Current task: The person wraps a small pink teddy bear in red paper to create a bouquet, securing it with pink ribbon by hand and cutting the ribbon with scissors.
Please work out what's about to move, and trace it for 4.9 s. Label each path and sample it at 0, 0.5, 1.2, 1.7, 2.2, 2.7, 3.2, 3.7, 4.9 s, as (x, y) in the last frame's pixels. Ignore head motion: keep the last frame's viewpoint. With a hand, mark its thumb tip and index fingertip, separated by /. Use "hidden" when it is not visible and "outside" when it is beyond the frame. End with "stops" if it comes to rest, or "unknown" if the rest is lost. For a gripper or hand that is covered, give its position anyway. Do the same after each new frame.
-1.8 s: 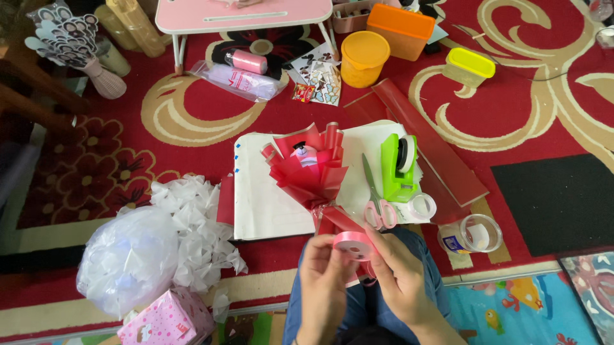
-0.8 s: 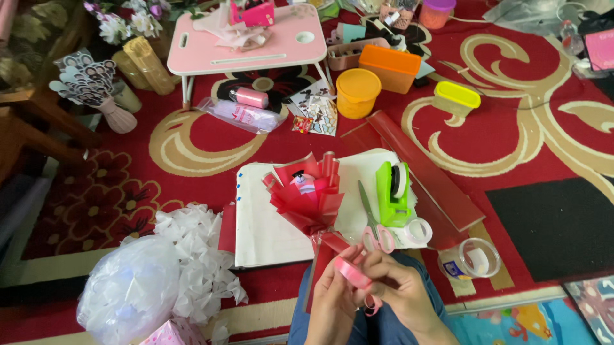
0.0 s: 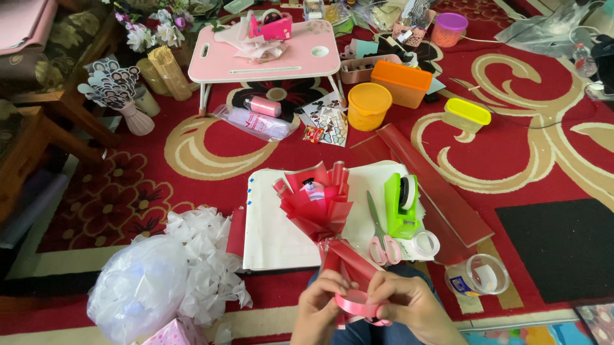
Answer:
pink ribbon roll: (356, 304) (351, 272) (338, 287) (344, 278) (355, 292) (352, 284) (341, 281) (339, 273) (356, 309)
left hand: (342, 307)/(345, 300) (332, 290)/(342, 266) (327, 294)/(325, 284) (325, 293)/(318, 267) (353, 305)/(354, 295) (337, 295)/(334, 289) (329, 292)/(332, 275) (328, 285)/(331, 269) (342, 313)/(344, 302)
right hand: (378, 318)/(370, 316) (367, 287)/(362, 268) (355, 301)/(349, 289) (349, 300)/(346, 294) (354, 307)/(351, 301) (368, 290)/(357, 278) (361, 298)/(357, 296) (365, 296)/(361, 289) (373, 319)/(364, 311)

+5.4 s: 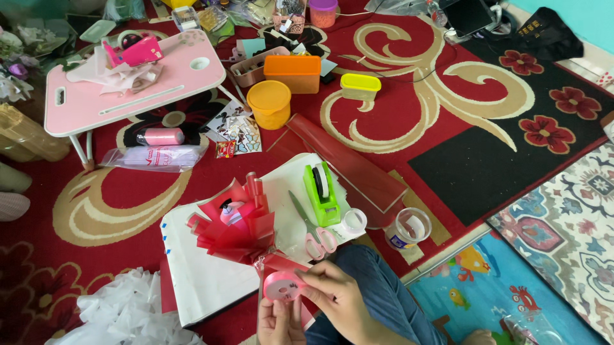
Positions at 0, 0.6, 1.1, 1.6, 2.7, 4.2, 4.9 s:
pink ribbon roll: (283, 287) (291, 307) (279, 314) (276, 311) (246, 314) hidden hidden
left hand: (281, 306)/(281, 299) (294, 331)/(269, 296) (260, 320)/(270, 308) (271, 316)/(279, 304) (237, 320)/(241, 311) (397, 308)/(379, 264) (561, 214)/(506, 186)
right hand: (303, 294)/(295, 275) (301, 323)/(302, 315) (292, 328)/(284, 316) (291, 328)/(278, 314) (262, 316)/(252, 304) outside (554, 218)/(572, 192)

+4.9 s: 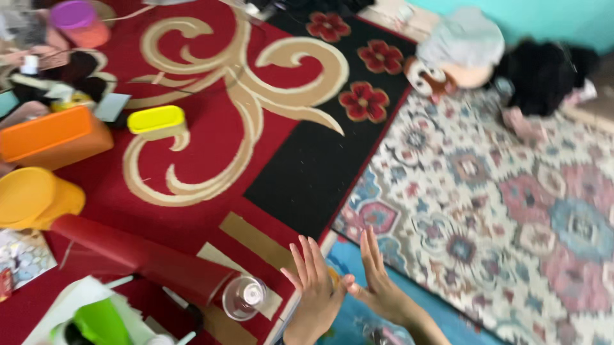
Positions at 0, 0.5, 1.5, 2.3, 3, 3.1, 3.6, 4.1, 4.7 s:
left hand: (352, 279)/(311, 245) (237, 188)/(190, 172) outside outside outside outside outside outside (2, 170)/outside
right hand: (346, 288)/(363, 238) (228, 190)/(245, 120) unknown

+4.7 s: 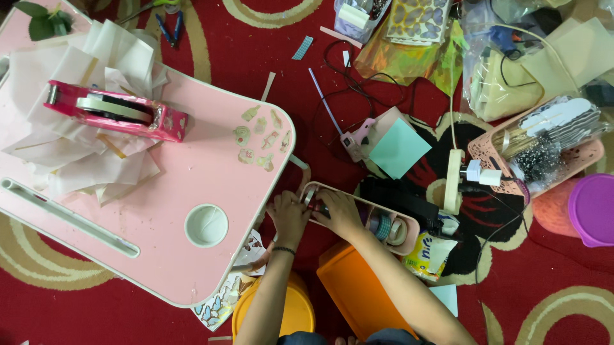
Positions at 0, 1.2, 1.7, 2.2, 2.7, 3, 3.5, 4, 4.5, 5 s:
dark red ribbon roll: (319, 204) (379, 288) hidden hidden hidden hidden hidden hidden hidden hidden
left hand: (314, 213)/(308, 214) (371, 329)/(359, 273) unknown
right hand: (311, 216)/(312, 199) (435, 342)/(427, 266) unknown

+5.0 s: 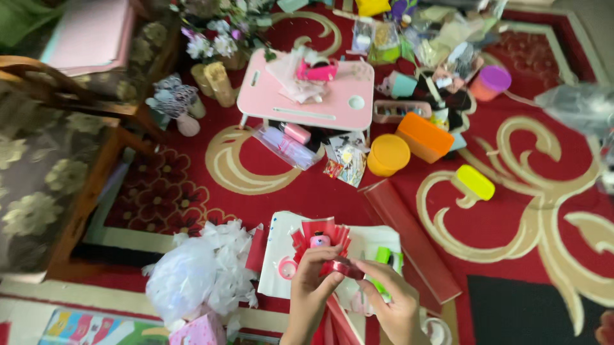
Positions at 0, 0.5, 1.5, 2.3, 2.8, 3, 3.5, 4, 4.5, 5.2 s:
dark red ribbon roll: (342, 268) (320, 251) outside outside (305, 327) (303, 325) (311, 318) (307, 323) (300, 330) (298, 333)
left hand: (344, 278)/(338, 261) (319, 263)/(314, 256) outside outside (310, 334)/(308, 329) (310, 330)/(308, 326) (313, 323)/(311, 322) (309, 326)/(307, 316) (303, 333)/(303, 328) (303, 332)/(304, 335)
right hand: (360, 286)/(359, 268) (330, 257)/(330, 254) outside outside (318, 324)/(319, 328) (328, 317)/(328, 319) (321, 321)/(320, 319) (322, 324)/(321, 325) stops

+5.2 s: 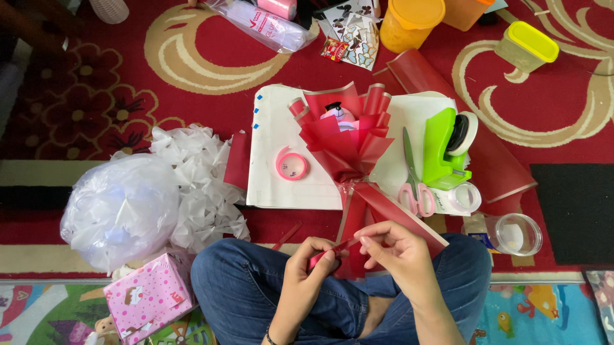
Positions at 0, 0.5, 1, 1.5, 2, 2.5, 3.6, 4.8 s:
dark red ribbon roll: (324, 260) (325, 277) (322, 270) (324, 268) (316, 273) (287, 272) (268, 267) (279, 279)
left hand: (333, 256)/(335, 262) (331, 263)/(332, 271) (341, 270)/(338, 274) (342, 269)/(340, 272) (333, 274)/(332, 278) (306, 272)/(304, 277) (284, 267)/(284, 271) (297, 282)/(297, 285)
right hand: (365, 246)/(361, 241) (366, 265)/(352, 258) (358, 259)/(358, 259) (361, 259)/(364, 262) (348, 259)/(351, 262) (318, 251)/(311, 253) (292, 244)/(292, 249) (305, 257)/(305, 260)

